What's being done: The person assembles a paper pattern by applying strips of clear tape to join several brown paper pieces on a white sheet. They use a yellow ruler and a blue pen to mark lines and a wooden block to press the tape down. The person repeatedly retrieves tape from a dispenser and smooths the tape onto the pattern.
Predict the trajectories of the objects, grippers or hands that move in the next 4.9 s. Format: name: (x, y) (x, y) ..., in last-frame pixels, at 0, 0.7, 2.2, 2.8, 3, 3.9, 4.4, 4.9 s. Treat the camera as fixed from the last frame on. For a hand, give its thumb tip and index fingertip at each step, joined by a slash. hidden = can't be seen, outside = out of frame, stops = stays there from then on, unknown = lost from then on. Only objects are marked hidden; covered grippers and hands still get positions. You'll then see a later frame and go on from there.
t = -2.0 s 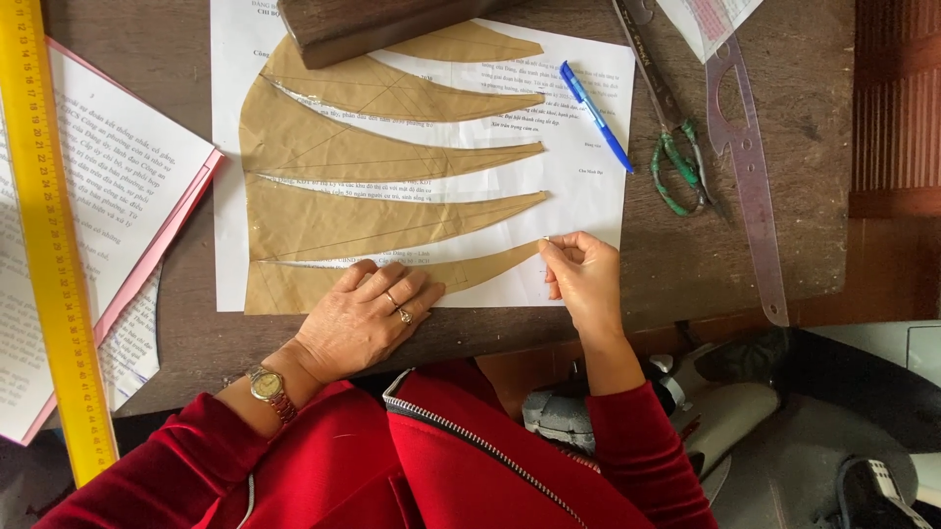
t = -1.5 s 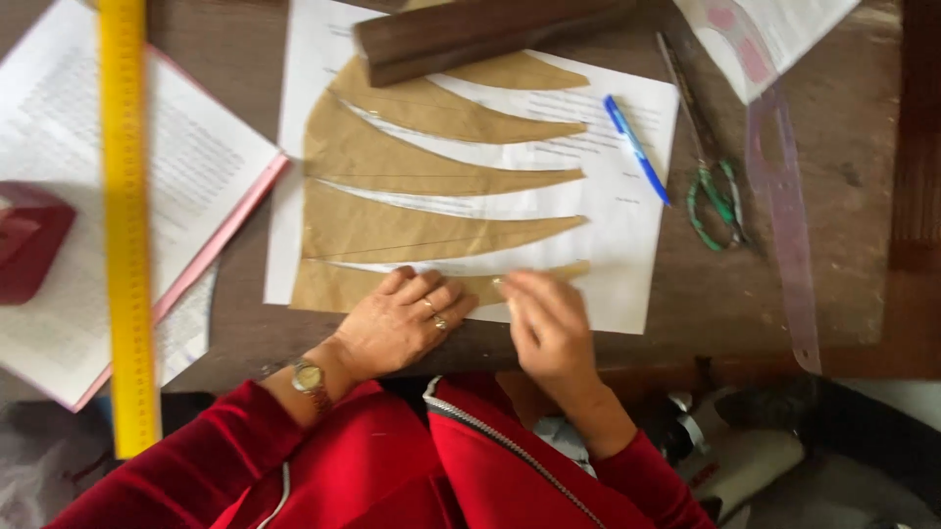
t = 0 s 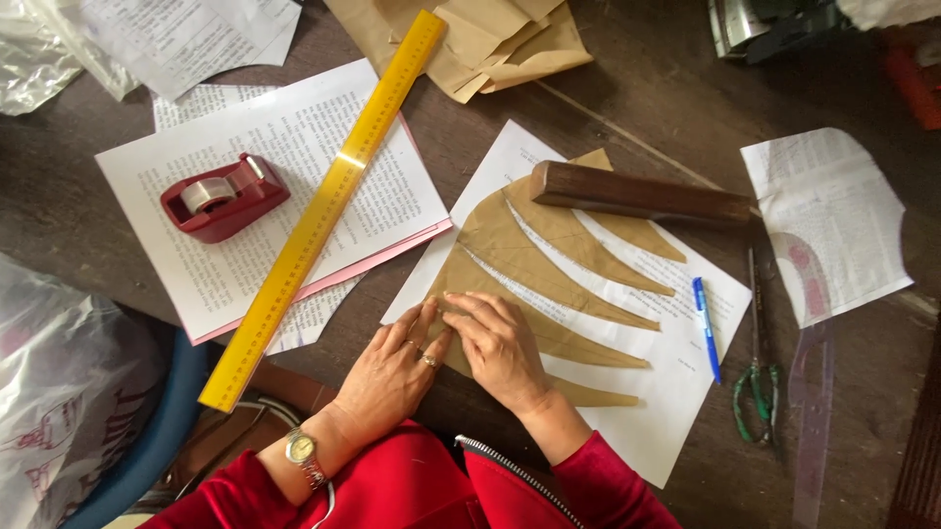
left hand: (435, 364)/(448, 328) (414, 342)/(418, 320) (440, 346)/(461, 331) (411, 328)/(389, 314) (415, 321)/(397, 304) (449, 346)/(469, 321) (517, 406)/(544, 394) (531, 390)/(541, 375)
right hand: (462, 325)/(444, 315) (462, 324)/(439, 315) (613, 424)/(620, 397) (634, 397)/(633, 402) (634, 397)/(631, 400) (643, 403)/(633, 409) (603, 426)/(603, 403) (594, 416)/(592, 398)

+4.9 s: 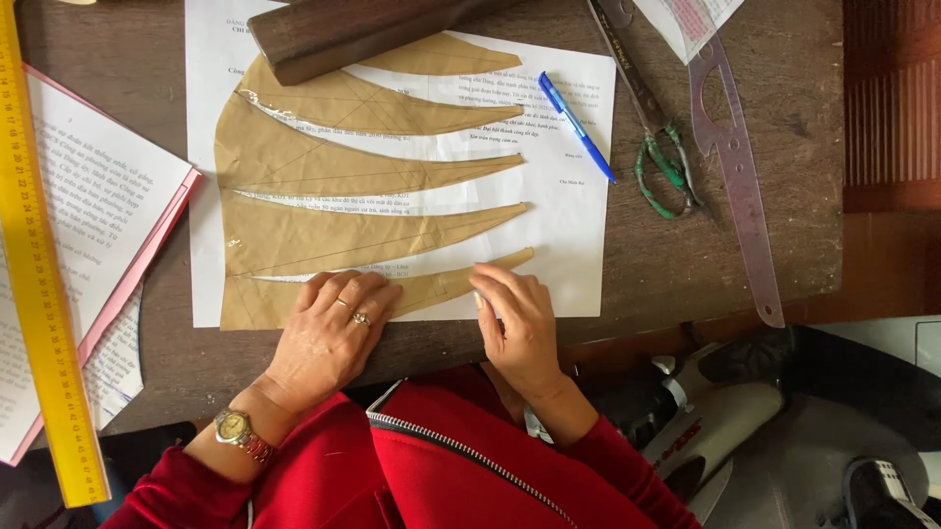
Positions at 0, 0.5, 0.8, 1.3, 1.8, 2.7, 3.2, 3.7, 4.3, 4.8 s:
left hand: (391, 313)/(395, 290) (394, 317)/(395, 293) (395, 314)/(395, 292) (353, 307)/(345, 256) (351, 315)/(344, 255) (330, 317)/(310, 258) (258, 315)/(218, 273) (275, 313)/(241, 269) (280, 312)/(279, 303) (257, 316)/(242, 283)
right hand: (479, 297)/(468, 280) (480, 300)/(470, 281) (489, 299)/(478, 280) (486, 305)/(472, 284) (480, 306)/(466, 279) (326, 291)/(292, 246) (318, 294)/(284, 250) (319, 292)/(286, 244) (314, 296)/(282, 247) (305, 289)/(269, 265)

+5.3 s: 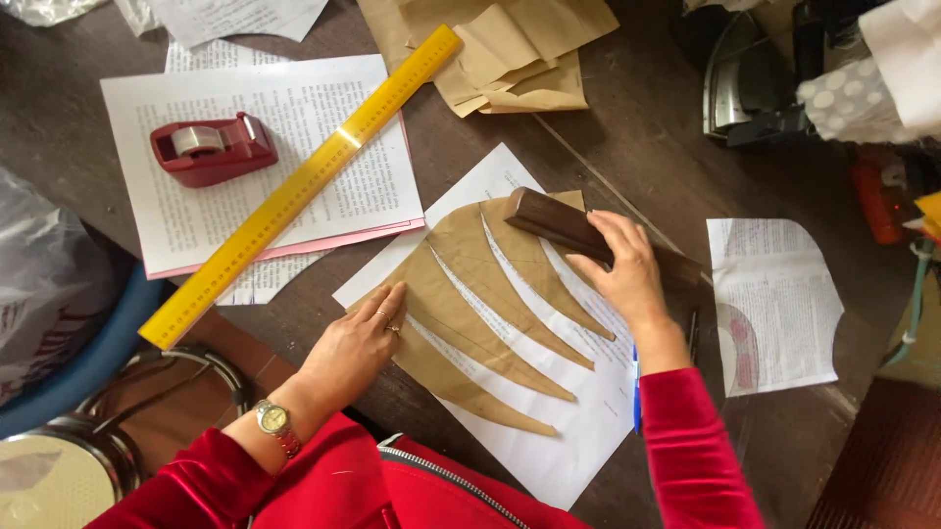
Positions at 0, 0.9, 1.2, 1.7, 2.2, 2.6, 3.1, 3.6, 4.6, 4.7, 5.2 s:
dark wooden block: (606, 241) (527, 248) stops
strip of clear tape: hidden hidden hidden hidden hidden hidden hidden (264, 118) (329, 262) (342, 322) (405, 361)
left hand: (381, 333)/(393, 319) (378, 332)/(395, 310) (374, 330)/(393, 308) (374, 331)/(391, 316) (359, 316)/(366, 296) (113, 177)/(98, 137) (185, 169)/(169, 111) (206, 131)/(202, 90) (285, 272)/(308, 261) (298, 324)/(310, 316) (376, 350)/(366, 344)
right hand: (570, 260)/(588, 217) (519, 272)/(498, 232) (516, 277)/(493, 240) (521, 278)/(495, 238) (456, 222)/(455, 189) (265, 134)/(257, 129) (213, 133)/(220, 128) (283, 111)/(298, 110) (347, 278)/(352, 267) (366, 334)/(377, 309) (435, 380)/(439, 376)

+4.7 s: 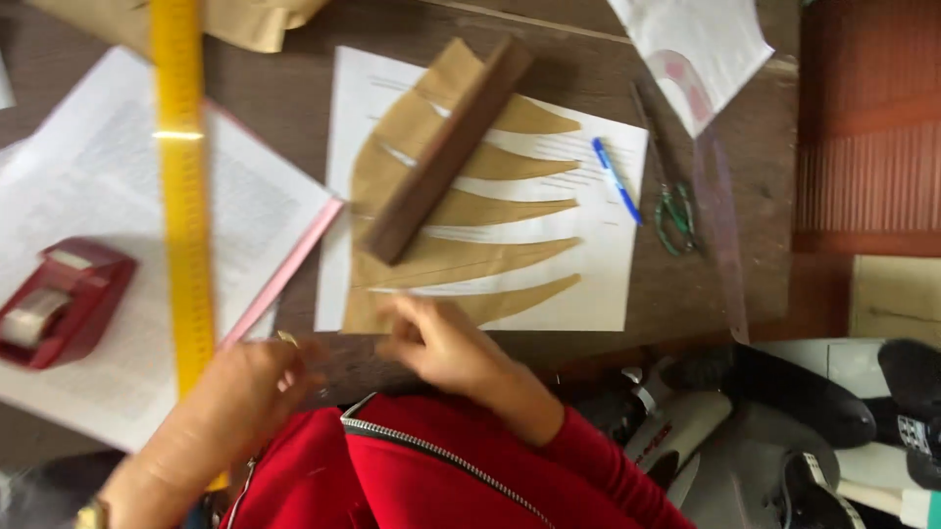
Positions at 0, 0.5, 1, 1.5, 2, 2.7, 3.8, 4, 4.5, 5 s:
strip of clear tape: (353, 350) (435, 337) (454, 329) (432, 332) (433, 329) (483, 327) (420, 305) (412, 297) (402, 290) (396, 289)
left hand: (317, 380)/(320, 363) (403, 350)/(389, 350) (431, 324)/(428, 327) (403, 335)/(399, 336) (405, 337)/(400, 339) (452, 333)/(447, 338) (392, 308)/(391, 313) (386, 302)/(380, 306) (376, 292)/(371, 295) (368, 291)/(362, 296)
right hand: (384, 347)/(373, 317) (472, 333)/(472, 326) (486, 345)/(485, 342) (461, 335)/(457, 335) (462, 330)/(467, 334) (511, 326)/(520, 336) (448, 308)/(449, 312) (438, 302)/(439, 302) (428, 293)/(430, 293) (422, 292)/(426, 293)

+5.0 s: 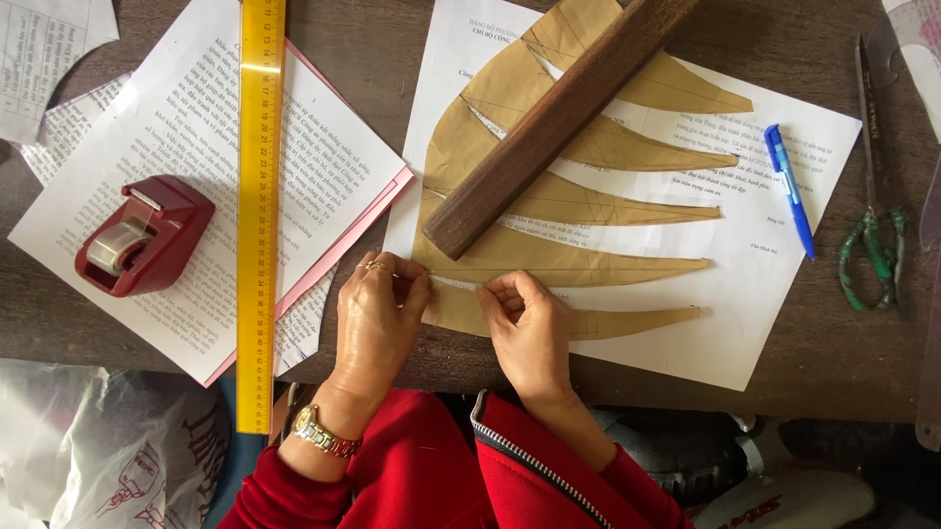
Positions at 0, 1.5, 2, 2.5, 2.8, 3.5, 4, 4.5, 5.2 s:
left hand: (422, 278)/(415, 283) (405, 271)/(392, 273) (455, 331)/(465, 285) (474, 337)/(489, 290) (497, 350)/(517, 299) (506, 366)/(521, 310) (503, 365)/(518, 310) (471, 376)/(458, 304) (131, 293)/(48, 240)
right hand: (483, 292)/(487, 295) (482, 296)/(484, 298) (480, 292)/(484, 293) (532, 306)/(539, 287) (585, 355)/(592, 316) (525, 396)/(518, 354) (643, 364)/(643, 326) (556, 366)/(543, 325) (107, 230)/(110, 218)

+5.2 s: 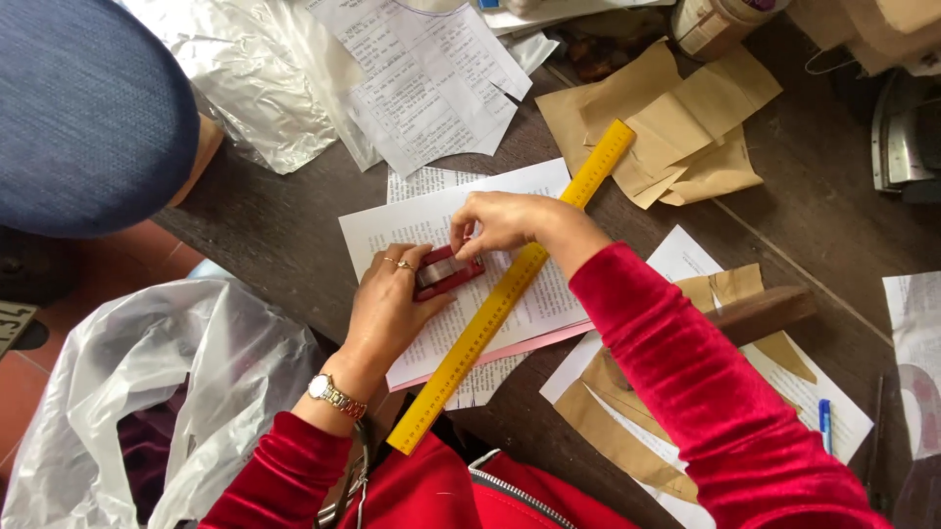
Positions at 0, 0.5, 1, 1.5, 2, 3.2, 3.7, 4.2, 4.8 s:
strip of clear tape: hidden (496, 247) (494, 235) (495, 230) (594, 247) outside outside outside outside
left hand: (447, 305)/(427, 249) (448, 300)/(429, 249) (492, 248)/(481, 238) (468, 226)/(460, 215) unknown
right hand: (461, 260)/(460, 252) (514, 243)/(525, 242) (501, 244)/(503, 240) (512, 238)/(519, 238) (599, 266)/(595, 273) outside outside outside outside

